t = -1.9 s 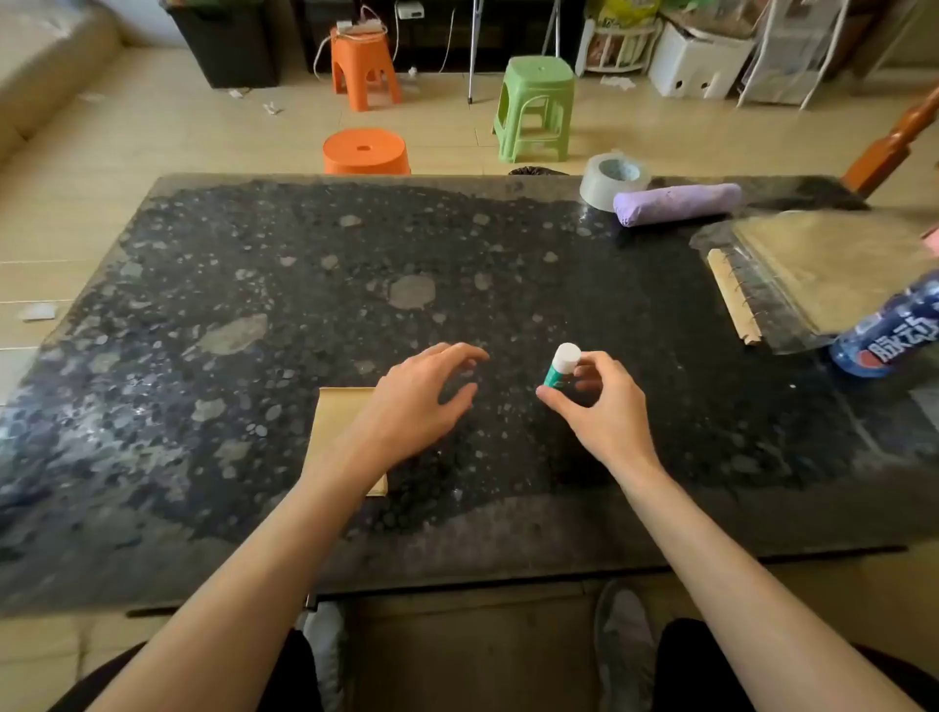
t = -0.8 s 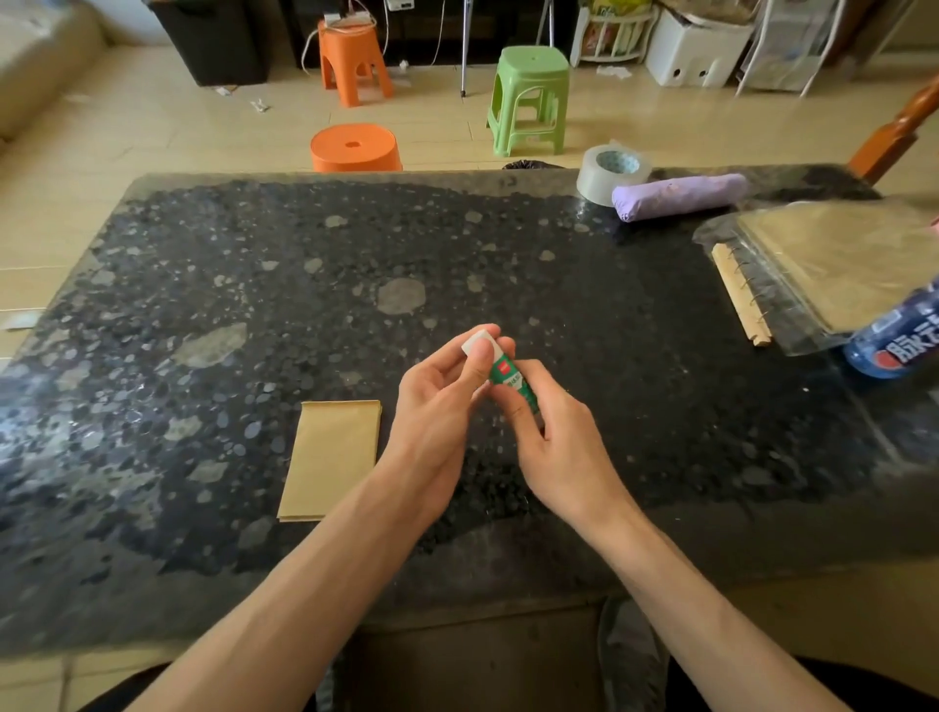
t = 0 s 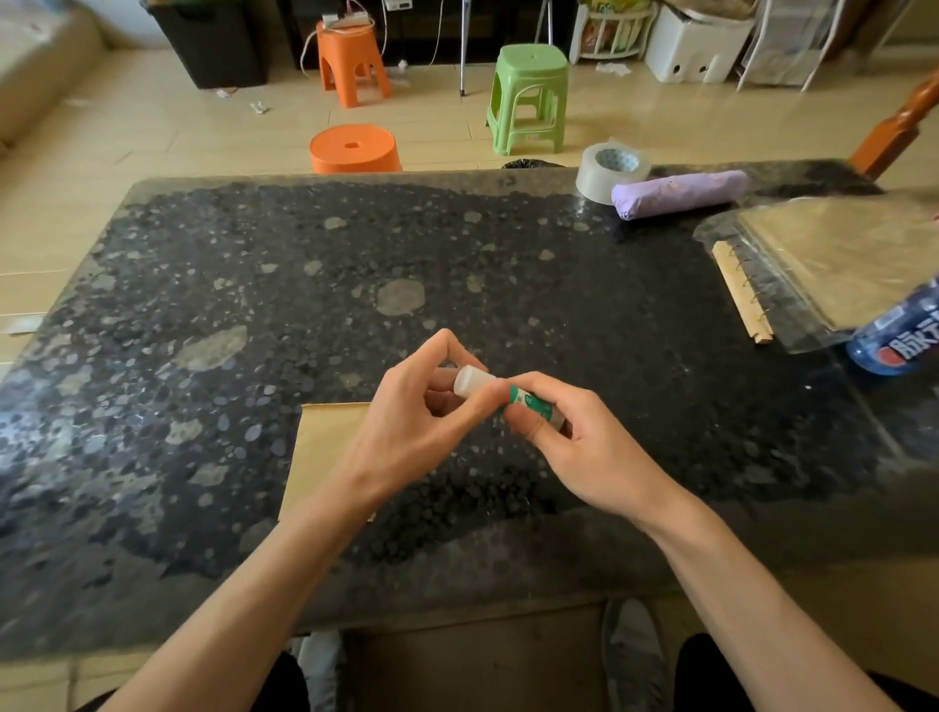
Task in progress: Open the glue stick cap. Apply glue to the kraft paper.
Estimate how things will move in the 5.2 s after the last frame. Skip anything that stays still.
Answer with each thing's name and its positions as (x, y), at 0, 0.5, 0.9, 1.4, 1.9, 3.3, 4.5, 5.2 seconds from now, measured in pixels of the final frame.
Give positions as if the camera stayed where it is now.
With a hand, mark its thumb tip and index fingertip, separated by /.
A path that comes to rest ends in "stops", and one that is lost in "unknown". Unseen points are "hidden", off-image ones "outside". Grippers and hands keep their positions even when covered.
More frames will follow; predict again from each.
green and white glue stick: (525, 401) (501, 406) (500, 421) (555, 404) (519, 395) (489, 366) (481, 366) (479, 361)
white glue stick cap: (469, 383) (468, 405) (455, 400) (432, 384) (414, 372) stops
left hand: (504, 386)/(476, 389) (477, 369)/(454, 404) (482, 382)/(459, 410) (397, 350)/(391, 382) (423, 374)/(412, 362) (475, 359)/(483, 359) (460, 355)/(475, 346) (459, 350)/(474, 338)
right hand: (504, 404)/(484, 398) (502, 421)/(497, 384) (484, 430)/(476, 429) (548, 419)/(556, 397) (518, 410)/(519, 386) (504, 395)/(516, 379) (515, 383)/(491, 396) (513, 387)/(499, 381)

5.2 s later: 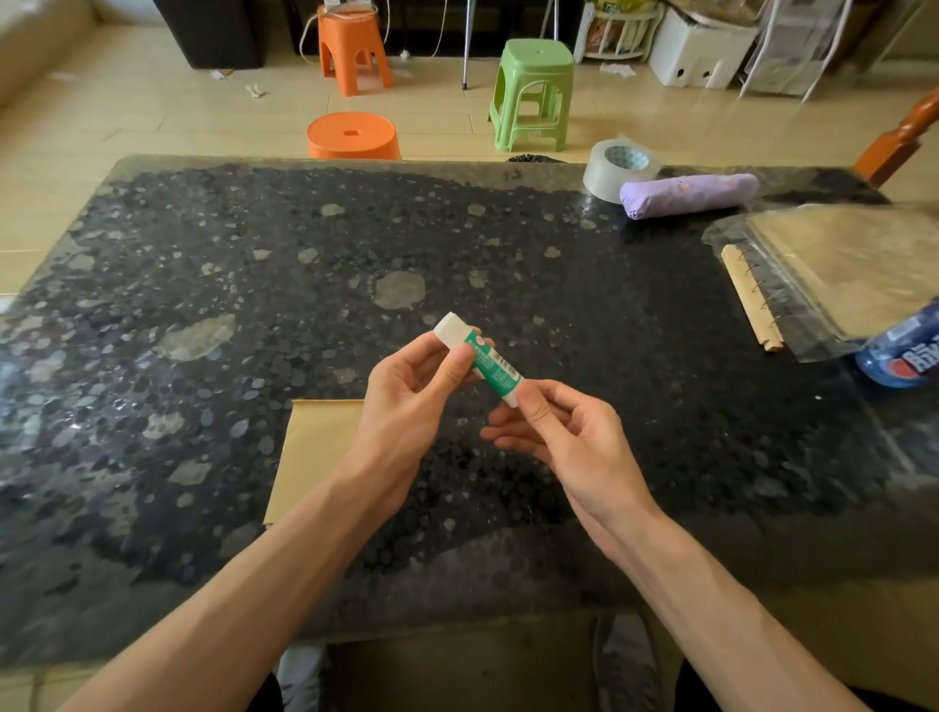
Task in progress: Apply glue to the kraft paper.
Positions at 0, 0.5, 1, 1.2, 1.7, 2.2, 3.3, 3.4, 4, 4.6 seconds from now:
green and white glue stick: (486, 360) (487, 363) (486, 359) (490, 356) (489, 361) (482, 363) (469, 338) stops
small kraft paper sheet: (318, 457) (318, 457) (318, 457) (318, 457) (318, 457) (318, 457) (318, 457) (318, 457) (296, 475) (333, 493)
left hand: (466, 347)/(482, 335) (468, 350)/(484, 335) (469, 350)/(482, 332) (472, 348)/(484, 330) (479, 355)/(488, 339) (490, 373)/(484, 352) (361, 371)/(369, 336) (342, 374)/(353, 341) (286, 382)/(299, 358) (334, 427)/(347, 383)
right hand: (522, 390)/(506, 382) (518, 395)/(507, 385) (516, 391)/(514, 375) (508, 400)/(522, 373) (501, 399)/(511, 359) (475, 393)/(491, 370) (443, 418)/(456, 400) (381, 449)/(396, 419) (303, 518)/(319, 509) (391, 491)/(373, 489)

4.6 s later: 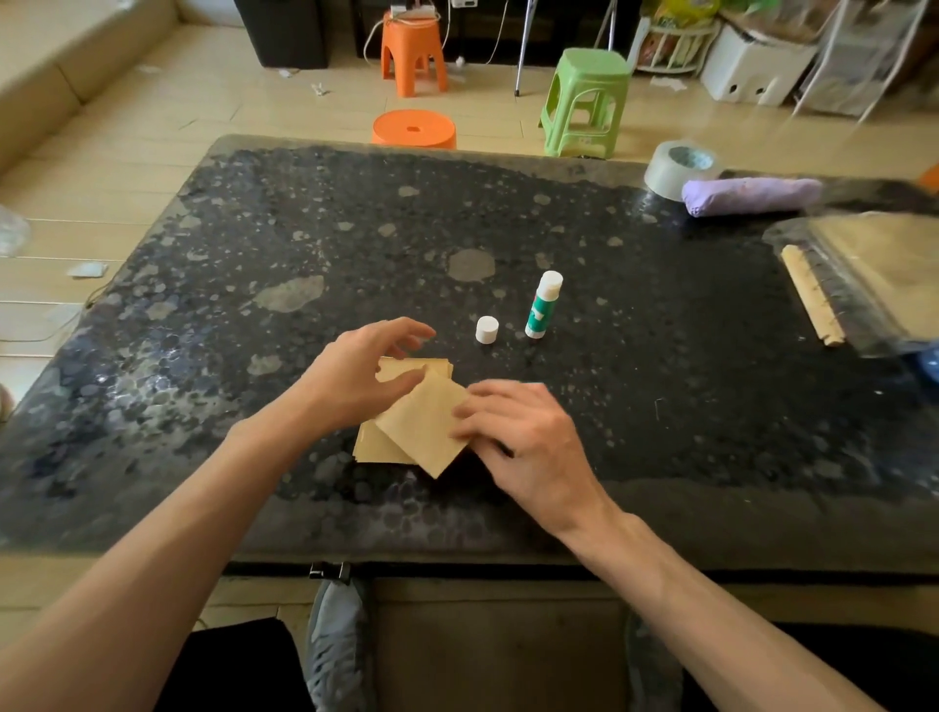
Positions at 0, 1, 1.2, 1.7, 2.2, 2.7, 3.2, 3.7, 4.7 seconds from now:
green and white glue stick: (543, 307) (543, 307) (543, 307) (555, 308) (607, 344) (618, 357) (660, 316) (613, 357) (594, 368)
small kraft paper sheet: (433, 420) (576, 415) (571, 413) (573, 413) (572, 415) (574, 419) (599, 378) (566, 448) (566, 426)
left hand: (422, 373)/(435, 335) (527, 423)/(533, 393) (520, 431)/(523, 390) (526, 443)/(518, 399) (534, 448)/(526, 408) (501, 422)/(528, 412) (538, 374)/(539, 378) (532, 421)/(506, 393) (528, 427)/(522, 413)
right hand: (472, 433)/(458, 428) (607, 392)/(600, 354) (567, 351)/(583, 321) (552, 314)/(558, 306) (603, 344)/(609, 340) (613, 357)/(622, 352) (659, 324)/(660, 319) (615, 355)/(617, 349) (596, 362)/(589, 357)

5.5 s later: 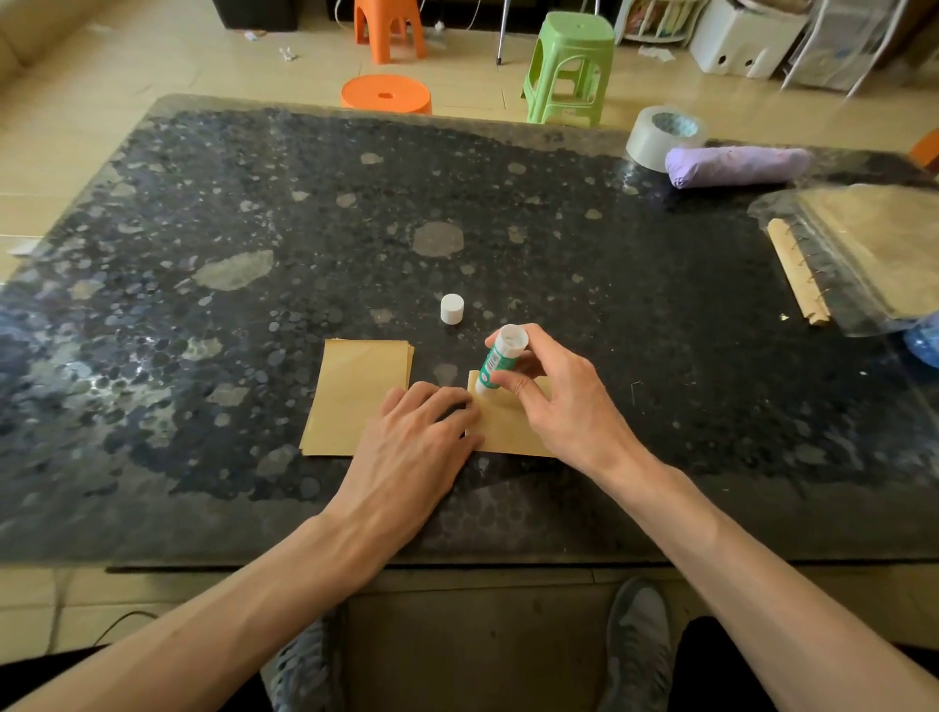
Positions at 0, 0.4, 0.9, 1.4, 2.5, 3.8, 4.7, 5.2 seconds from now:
green and white glue stick: (499, 361) (489, 368) (483, 371) (481, 364) (480, 353) (491, 380) (485, 358) (486, 347)
small kraft paper sheet: (516, 420) (508, 419) (509, 424) (513, 424) (501, 420) (508, 423) (499, 422) (498, 415)
left hand: (476, 429)/(467, 415) (479, 436)/(468, 417) (484, 430)/(480, 431) (480, 436)/(474, 418) (480, 453)/(475, 422) (465, 454)/(476, 431) (462, 470)/(481, 442) (463, 471)/(482, 440)
right hand: (496, 371)/(496, 351) (489, 381)/(480, 350) (494, 378)/(483, 353) (470, 377)/(485, 348) (480, 371)/(486, 339) (494, 399)/(489, 371) (489, 379)/(488, 350) (485, 362)/(486, 335)

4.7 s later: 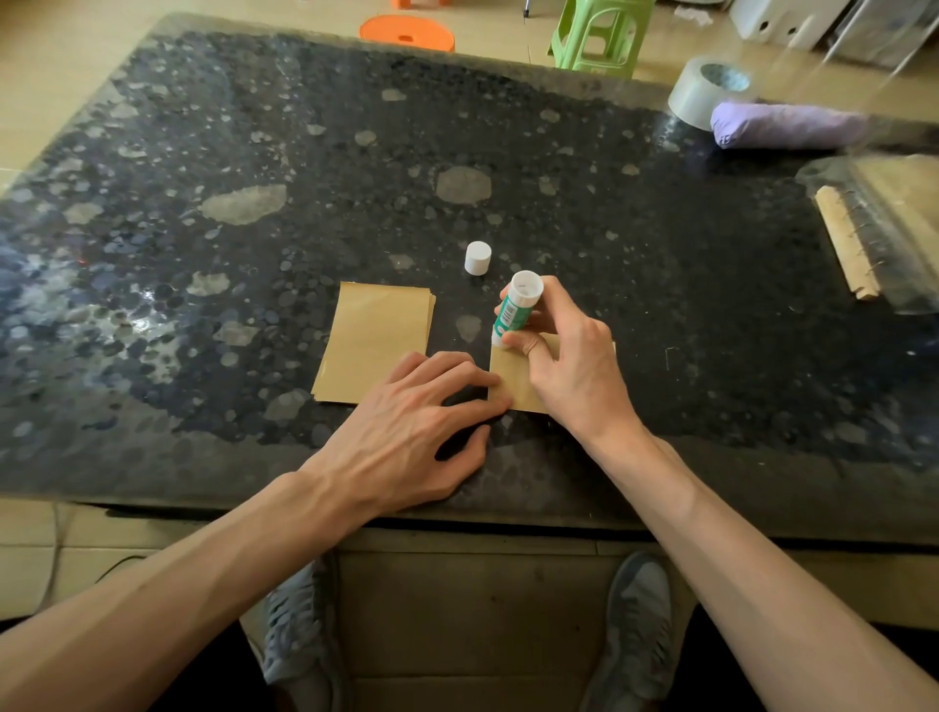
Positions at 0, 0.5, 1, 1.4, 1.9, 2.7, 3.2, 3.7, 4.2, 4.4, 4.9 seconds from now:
green and white glue stick: (514, 311) (516, 298) (539, 323) (519, 339) (516, 334) (512, 316) (510, 299) (509, 292) (544, 321) (527, 338) (527, 329)
small kraft paper sheet: (525, 379) (525, 372) (540, 368) (539, 367) (538, 365) (528, 366) (520, 365) (520, 362) (539, 368) (544, 360) (539, 369)
right hand: (516, 334)/(517, 303) (513, 315)/(517, 286) (522, 344)/(530, 307) (528, 358)/(511, 327) (506, 355)/(518, 326) (506, 335)/(518, 309) (503, 322)/(515, 288) (505, 313)/(512, 285) (525, 340)/(540, 310) (524, 363)/(528, 335) (525, 348)/(530, 318)

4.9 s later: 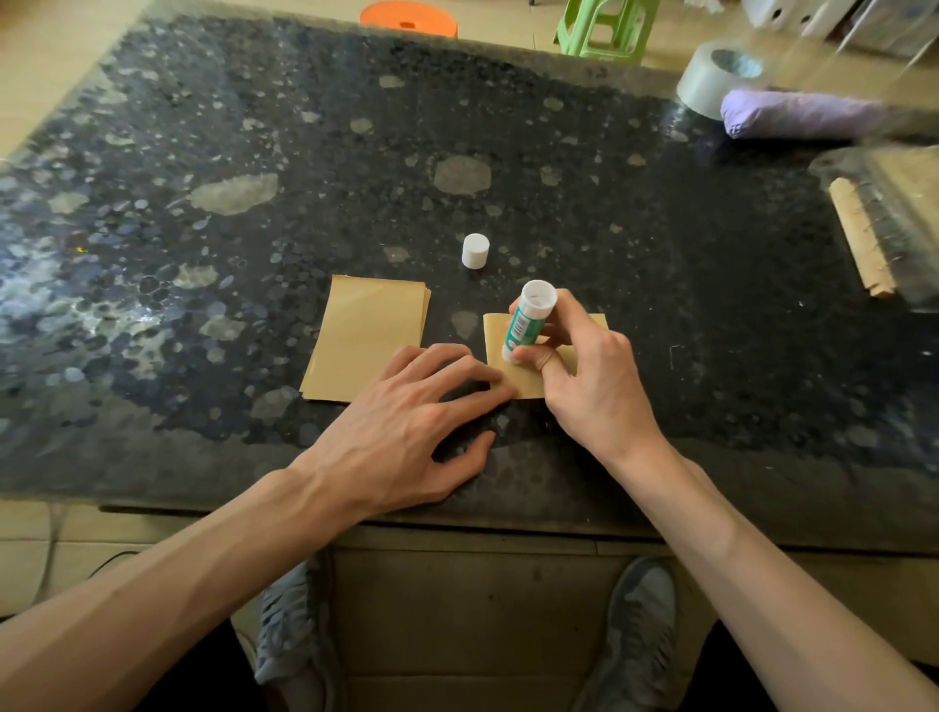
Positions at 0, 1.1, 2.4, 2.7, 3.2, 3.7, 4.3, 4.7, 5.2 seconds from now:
green and white glue stick: (525, 324) (523, 289) (540, 332) (543, 322) (541, 299) (542, 282) (563, 327) (547, 334) (545, 326)
right hand: (522, 345)/(528, 314) (514, 311)/(524, 280) (529, 355)/(542, 327) (521, 351)/(546, 320) (521, 322)/(544, 295) (524, 308)/(544, 282) (541, 353)/(552, 307) (529, 351)/(546, 323) (535, 348)/(541, 319)

